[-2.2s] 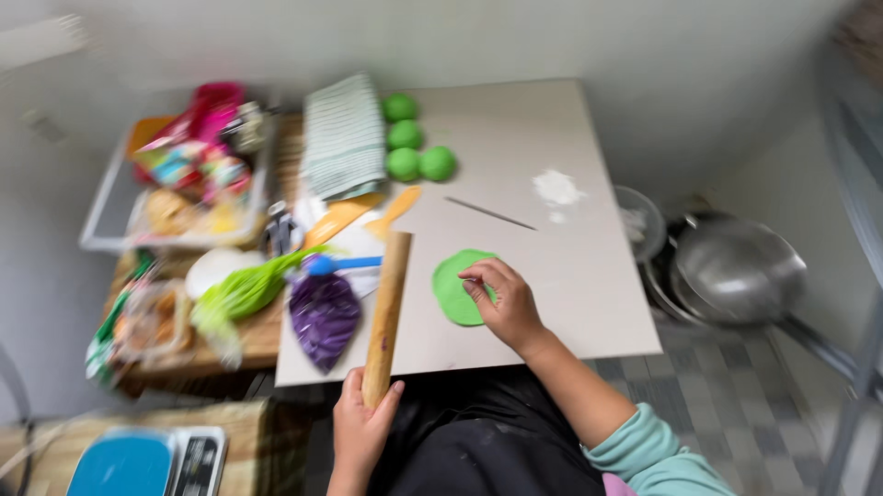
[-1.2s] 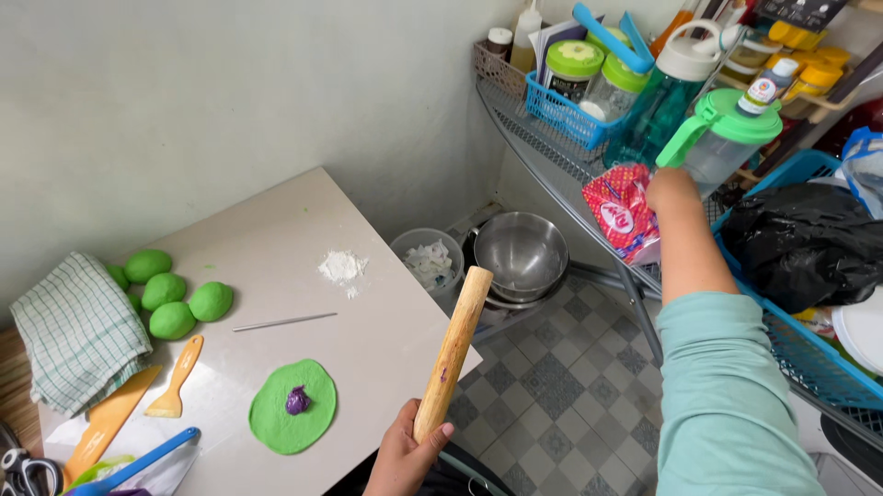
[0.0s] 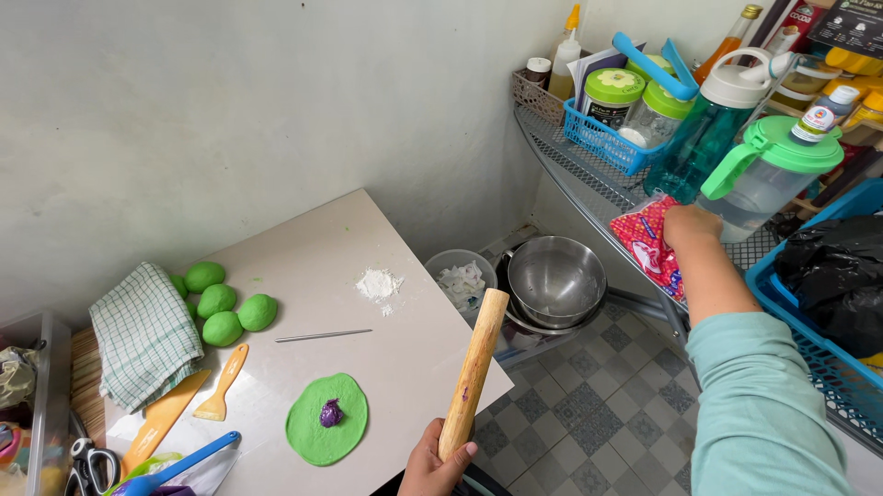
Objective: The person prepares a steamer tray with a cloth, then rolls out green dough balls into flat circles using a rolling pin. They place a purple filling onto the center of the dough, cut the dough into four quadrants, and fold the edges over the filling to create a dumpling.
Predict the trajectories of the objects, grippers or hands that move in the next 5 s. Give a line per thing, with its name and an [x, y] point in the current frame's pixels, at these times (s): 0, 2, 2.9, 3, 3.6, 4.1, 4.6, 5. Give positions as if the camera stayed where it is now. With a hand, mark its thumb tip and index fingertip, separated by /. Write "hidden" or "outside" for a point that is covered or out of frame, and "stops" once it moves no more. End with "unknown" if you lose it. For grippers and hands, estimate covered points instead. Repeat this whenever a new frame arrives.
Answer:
wooden rolling pin: [472, 375] [462, 369] [362, 396] [358, 398] [324, 439] [222, 321] [311, 281] [286, 287]
white paper tissue: hidden hidden [443, 363] [373, 439] [335, 419] [252, 356] [306, 301] [273, 287]
left hand: [475, 444]/[462, 440] [470, 444]/[455, 446] [394, 477]/[382, 473] [390, 486]/[377, 477] outside outside outside/[220, 493] outside

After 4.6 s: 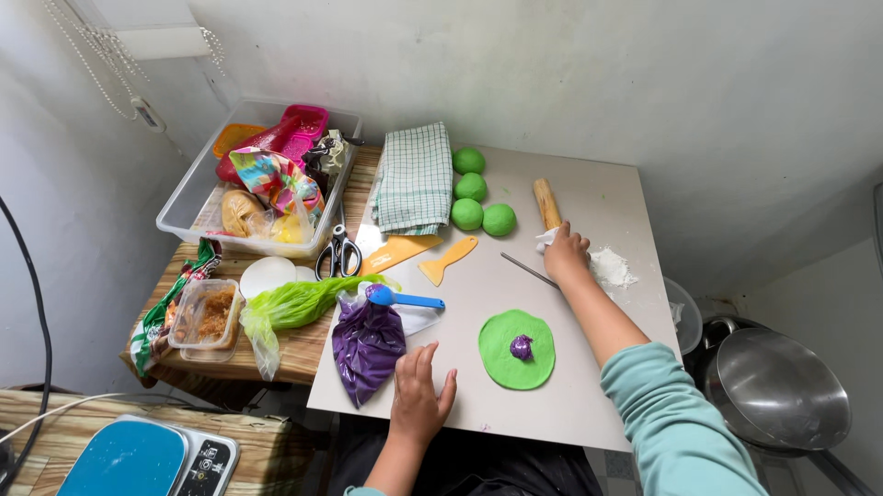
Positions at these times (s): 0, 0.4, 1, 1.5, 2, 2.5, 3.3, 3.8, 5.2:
white paper tissue: [546, 240] [551, 214] [561, 255] stops
small orange scraper with handle: [447, 260] [447, 260] [449, 264] [541, 302] [522, 310] [516, 301] [564, 396] [528, 384] [555, 352]
left hand: [451, 373]/[433, 345] [446, 371]/[432, 347] [446, 371]/[439, 353] [445, 372]/[443, 358] [444, 373]/[444, 361] stops
right hand: [550, 244]/[569, 223] [547, 225]/[536, 216] [460, 266]/[460, 252] [550, 295]/[541, 282] [534, 303]/[526, 299] [525, 287]/[517, 288] [575, 376]/[581, 376] [539, 368]/[544, 368] [553, 345]/[560, 345]

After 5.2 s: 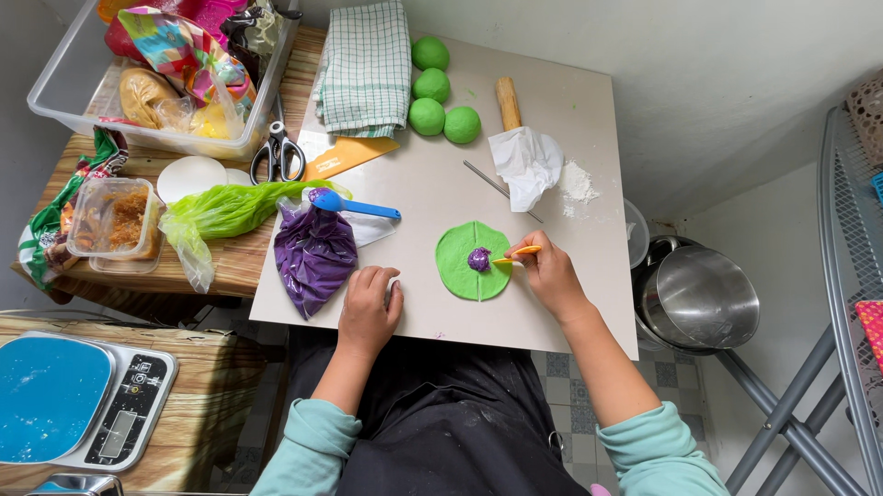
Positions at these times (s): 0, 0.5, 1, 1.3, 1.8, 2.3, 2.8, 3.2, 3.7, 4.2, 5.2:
white paper tissue: [526, 165] [526, 165] [526, 165] [526, 165] [526, 165] [526, 165] [526, 165] [525, 153] [479, 220] [462, 345] [545, 117]
small orange scraper with handle: [516, 256] [546, 260] [483, 239] [458, 244] [452, 245] [417, 236] [565, 274] stops
right hand: [513, 253]/[519, 253] [544, 251]/[552, 254] [478, 237]/[480, 230] [449, 245]/[448, 241] [441, 240]/[445, 241] [415, 238]/[411, 237] [572, 299]/[551, 276] [506, 187]/[539, 138] [496, 237]/[500, 237] [482, 362]/[464, 351] [529, 231]/[535, 219]

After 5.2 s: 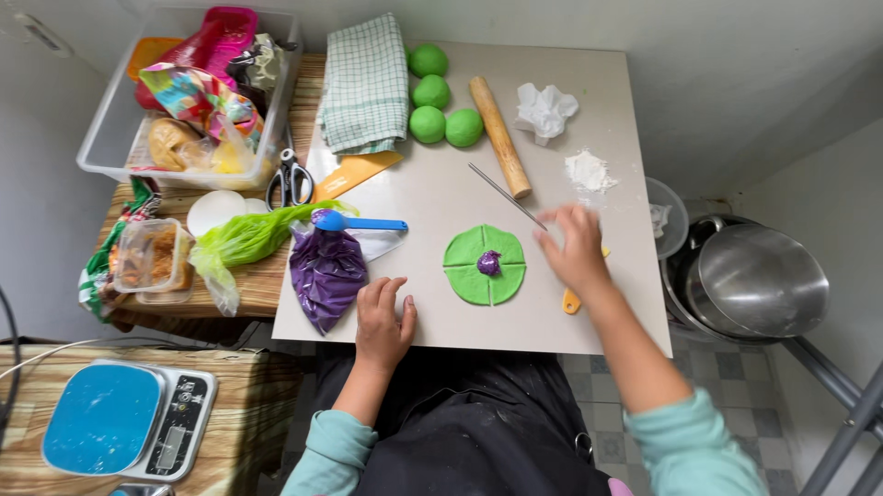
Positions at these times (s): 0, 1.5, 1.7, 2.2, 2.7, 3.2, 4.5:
thin metal stick: [508, 197] [508, 197] [508, 197] [508, 197] [508, 197] [508, 197] [528, 198]
left hand: [410, 299]/[406, 279] [475, 284]/[476, 277] [474, 281]/[473, 275] [469, 276]/[467, 259] [469, 271]/[461, 266] [463, 268]/[459, 250] [468, 271]/[473, 247]
right hand: [533, 231]/[539, 218] [504, 243]/[503, 241] [493, 243]/[494, 239] [483, 251]/[485, 235] [477, 250]/[478, 228] [471, 236]/[467, 216] [573, 215]/[576, 220]

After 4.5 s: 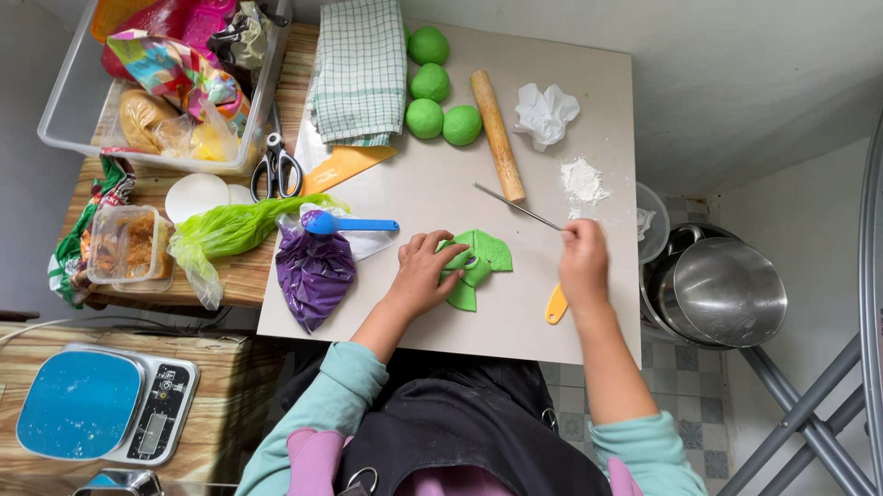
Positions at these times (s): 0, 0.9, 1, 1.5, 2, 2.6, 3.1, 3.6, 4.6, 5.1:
thin metal stick: [524, 209] [536, 260] [523, 258] [516, 253] [503, 247] [493, 244] [514, 251] [489, 275] [465, 258] [546, 234]
left hand: [459, 275]/[466, 251] [461, 281]/[467, 255] [462, 280]/[468, 257] [461, 279]/[466, 258] [461, 279]/[466, 258] [460, 280]/[464, 259] [455, 276]/[463, 256] [452, 271]/[457, 255] [430, 259]/[439, 245] [436, 261]/[442, 240]
right hand: [567, 229]/[568, 233] [539, 263]/[532, 264] [525, 260]/[519, 262] [521, 254]/[515, 257] [506, 252]/[502, 254] [499, 244]/[497, 247] [523, 254]/[516, 253] [493, 278]/[491, 277] [462, 257]/[463, 259] [534, 239]/[521, 228]

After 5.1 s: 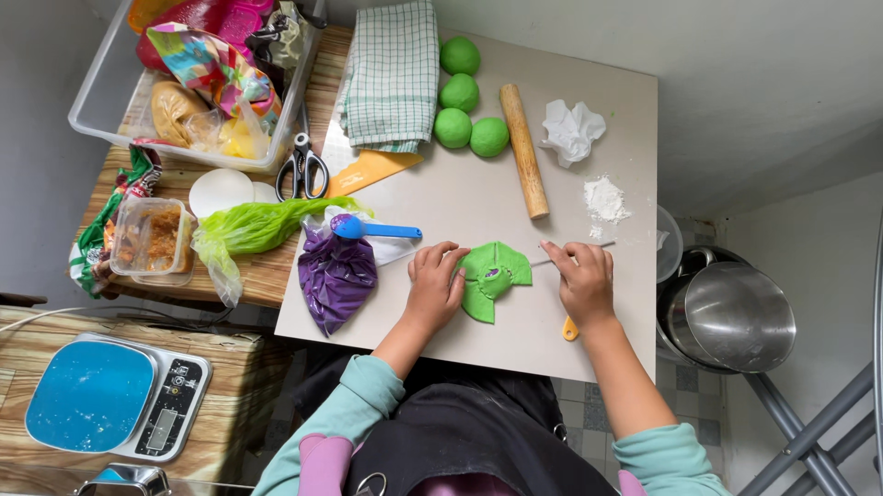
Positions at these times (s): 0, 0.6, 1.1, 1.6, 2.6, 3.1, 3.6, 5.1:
thin metal stick: [573, 254] [572, 232] stops
left hand: [461, 273]/[468, 253] [474, 287]/[462, 251] [492, 303]/[472, 255] [490, 294]/[470, 253] [471, 263]/[469, 256] [482, 271]/[476, 258] [485, 294]/[484, 268] [510, 341]/[474, 281]
right hand: [561, 257]/[548, 245] [529, 243]/[526, 228] [483, 279]/[480, 254] [486, 261]/[482, 244] [486, 239]/[486, 240] [499, 255]/[498, 249] [515, 272]/[510, 262] [501, 305]/[531, 266]

